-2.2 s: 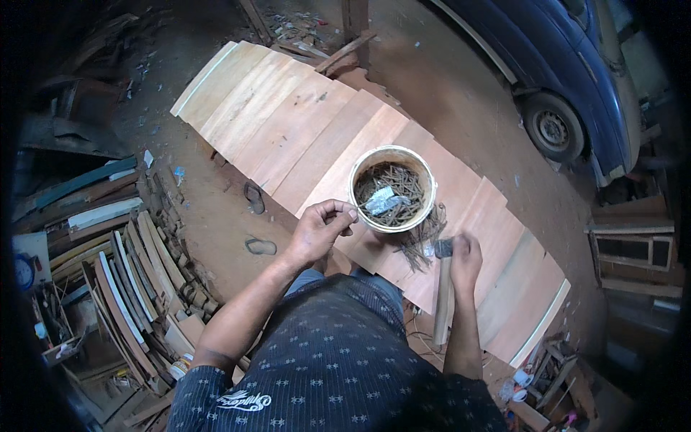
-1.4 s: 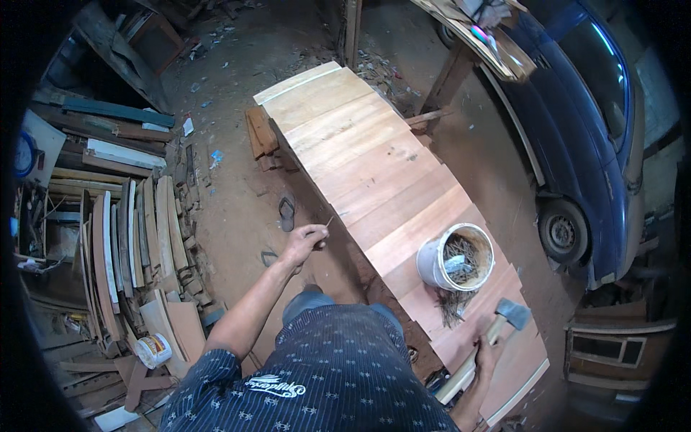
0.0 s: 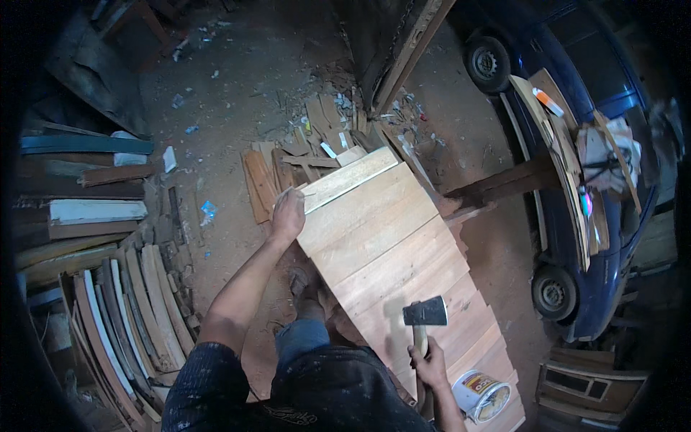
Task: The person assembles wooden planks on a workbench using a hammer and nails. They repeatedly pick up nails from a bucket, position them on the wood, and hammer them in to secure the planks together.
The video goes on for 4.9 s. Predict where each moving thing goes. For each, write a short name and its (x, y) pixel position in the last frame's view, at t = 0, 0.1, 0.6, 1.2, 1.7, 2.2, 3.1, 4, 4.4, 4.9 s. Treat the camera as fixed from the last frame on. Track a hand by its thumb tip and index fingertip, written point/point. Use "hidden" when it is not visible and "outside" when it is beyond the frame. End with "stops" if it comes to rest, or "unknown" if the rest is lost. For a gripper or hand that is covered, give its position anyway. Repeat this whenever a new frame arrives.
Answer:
hatchet with wooden handle: (420, 341) (419, 340) (399, 311) (392, 310) (391, 315) (386, 315) (393, 300) stops
narrow pale plank with teal edge: (341, 179) (343, 180) (344, 183) (342, 181) (342, 184) (346, 185) (297, 141) (340, 179) (344, 188) (350, 187)
thin metal nail: (308, 195) (324, 178) (335, 173) (335, 174) (342, 180) (349, 182) (294, 158) (338, 156) hidden hidden
left hand: (299, 198)/(298, 194) (314, 182)/(313, 179) (329, 176)/(326, 174) (327, 174)/(326, 175) (335, 183)/(333, 180) (338, 189)/(340, 183) (293, 169)/(291, 167) (333, 157)/(331, 156) (336, 165)/(333, 167) (342, 164)/(339, 166)
right hand: (410, 347)/(415, 343) (407, 346)/(412, 343) (385, 313)/(392, 312) (379, 312)/(387, 313) (378, 317)/(385, 317) (373, 317)/(379, 317) (360, 236)/(370, 234) (379, 134)/(396, 128) (411, 221)/(416, 220) (378, 315)/(403, 305)

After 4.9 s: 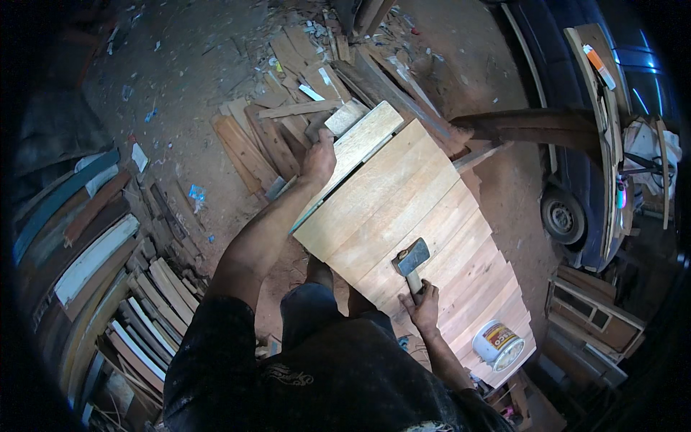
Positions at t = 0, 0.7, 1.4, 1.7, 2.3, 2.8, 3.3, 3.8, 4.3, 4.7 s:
hatchet with wooden handle: (415, 282) (415, 280) (414, 281) (414, 281) (417, 276) (396, 169) (391, 166) (386, 157) (392, 156) (395, 160)
narrow pale plank with teal edge: (345, 158) (344, 157) (343, 157) (344, 157) (338, 156) (328, 161) (334, 163) stops
thin metal nail: hidden hidden (334, 125) (361, 123) (368, 137) stops
left hand: (330, 137)/(326, 137) (330, 134)/(326, 136) (328, 130)/(323, 127) (353, 131)/(354, 127) (361, 142)/(359, 138) stops
right hand: (403, 297)/(426, 281) (410, 295)/(425, 281) (409, 295)/(424, 282) (408, 296)/(422, 283) (408, 291)/(410, 279) (387, 175)/(400, 162) (386, 173)/(397, 161) (384, 171)/(395, 157) (387, 169)/(398, 156) (390, 172)/(400, 162)

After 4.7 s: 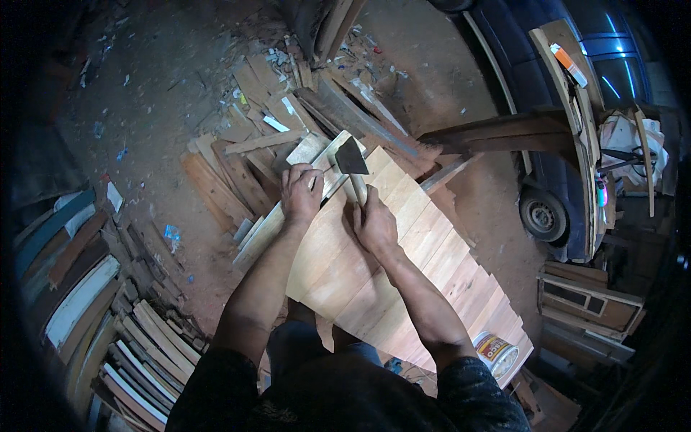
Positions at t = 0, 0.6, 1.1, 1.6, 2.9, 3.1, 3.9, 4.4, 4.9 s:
hatchet with wooden handle: (361, 192) (350, 195) (359, 200) (356, 190) (370, 262) (380, 290) (382, 266) (353, 190) (367, 214)
narrow pale plank with teal edge: (299, 198) (300, 200) (298, 198) (298, 196) (298, 194) (299, 192) (297, 183) (298, 189) (297, 196)
right hand: (357, 205)/(366, 193) (351, 209)/(360, 196) (354, 215)/(366, 202) (353, 207)/(364, 193) (365, 273)/(375, 260) (373, 298)/(384, 284) (375, 279)/(384, 264) (357, 205)/(360, 193) (361, 224)/(370, 212)

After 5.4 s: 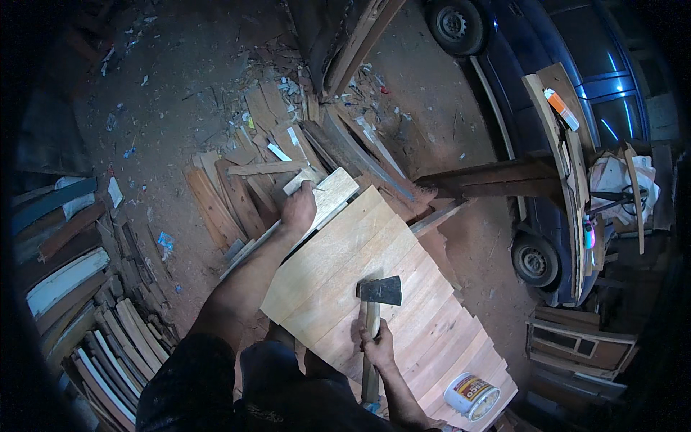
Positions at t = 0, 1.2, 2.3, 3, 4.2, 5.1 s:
narrow pale plank with teal edge: (297, 224) (295, 229) (223, 229) (270, 240) (282, 237) (284, 230)
left hand: (303, 191)/(304, 185) (267, 193)/(276, 191) (228, 239)/(237, 243) (232, 275)/(236, 278) (207, 304)/(207, 292) (325, 197)/(323, 191)
right hand: (361, 328)/(366, 322) (354, 335)/(354, 326) (308, 243)/(305, 193) (320, 204)/(325, 178) (362, 250)/(373, 235) (357, 346)/(354, 336)

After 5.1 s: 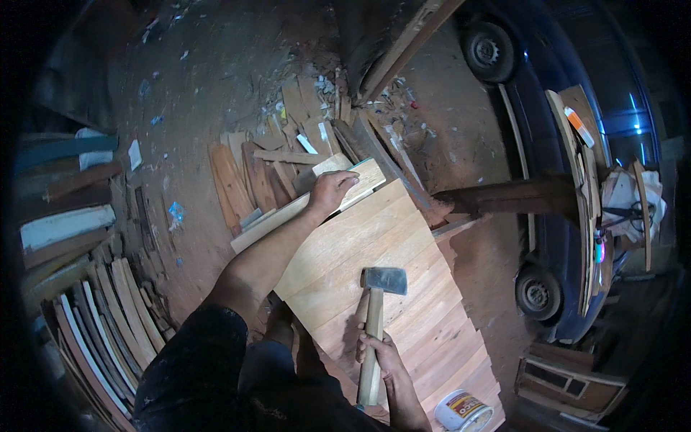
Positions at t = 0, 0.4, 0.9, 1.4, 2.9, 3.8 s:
hatchet with wooden handle: (375, 319) (387, 251) (379, 220) (385, 223) (411, 225) (422, 228)
left hand: (356, 182)/(354, 177) (358, 185)/(358, 182) (356, 190)/(355, 189) (359, 191)/(359, 184) (340, 179)/(330, 183) (338, 183)/(327, 186)
right hand: (362, 336)/(359, 326) (371, 276)/(377, 271) (372, 235)/(384, 232) (375, 235)/(385, 237) (389, 239)/(393, 241) (386, 226)/(389, 227)

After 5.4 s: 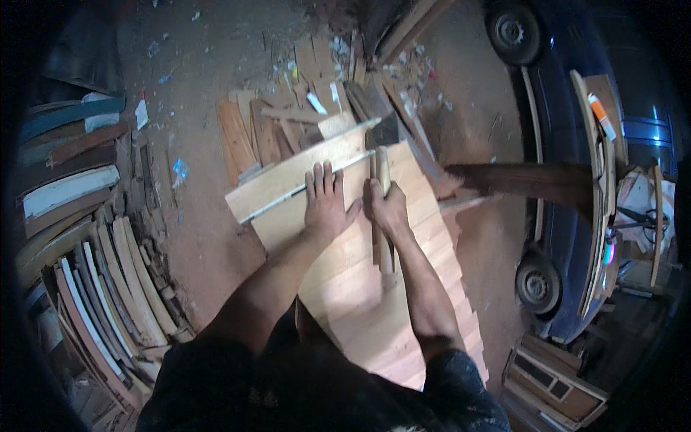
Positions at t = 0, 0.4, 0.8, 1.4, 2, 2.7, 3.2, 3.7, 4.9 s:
hatchet with wooden handle: (383, 181) (374, 183) (378, 212) (373, 204) (381, 186) (358, 194) (371, 354) (385, 386) (410, 380)
narrow pale plank with teal edge: (304, 170) (304, 170) (312, 166) (320, 162) (323, 162) (321, 159) (303, 173) stops
left hand: (359, 200)/(338, 168) (357, 201)/(337, 167) (341, 142)/(333, 137) (342, 138)/(334, 144) (343, 137)/(333, 144) (341, 141)/(334, 139) (335, 205)/(323, 174) (265, 207)/(253, 203) outside
right hand: (373, 179)/(383, 187) (371, 188)/(378, 193) (365, 213)/(363, 220) (352, 191)/(348, 202) (367, 180)/(365, 191) (344, 190)/(352, 206) (360, 361)/(364, 361) (377, 395)/(383, 393) (392, 397)/(403, 391)

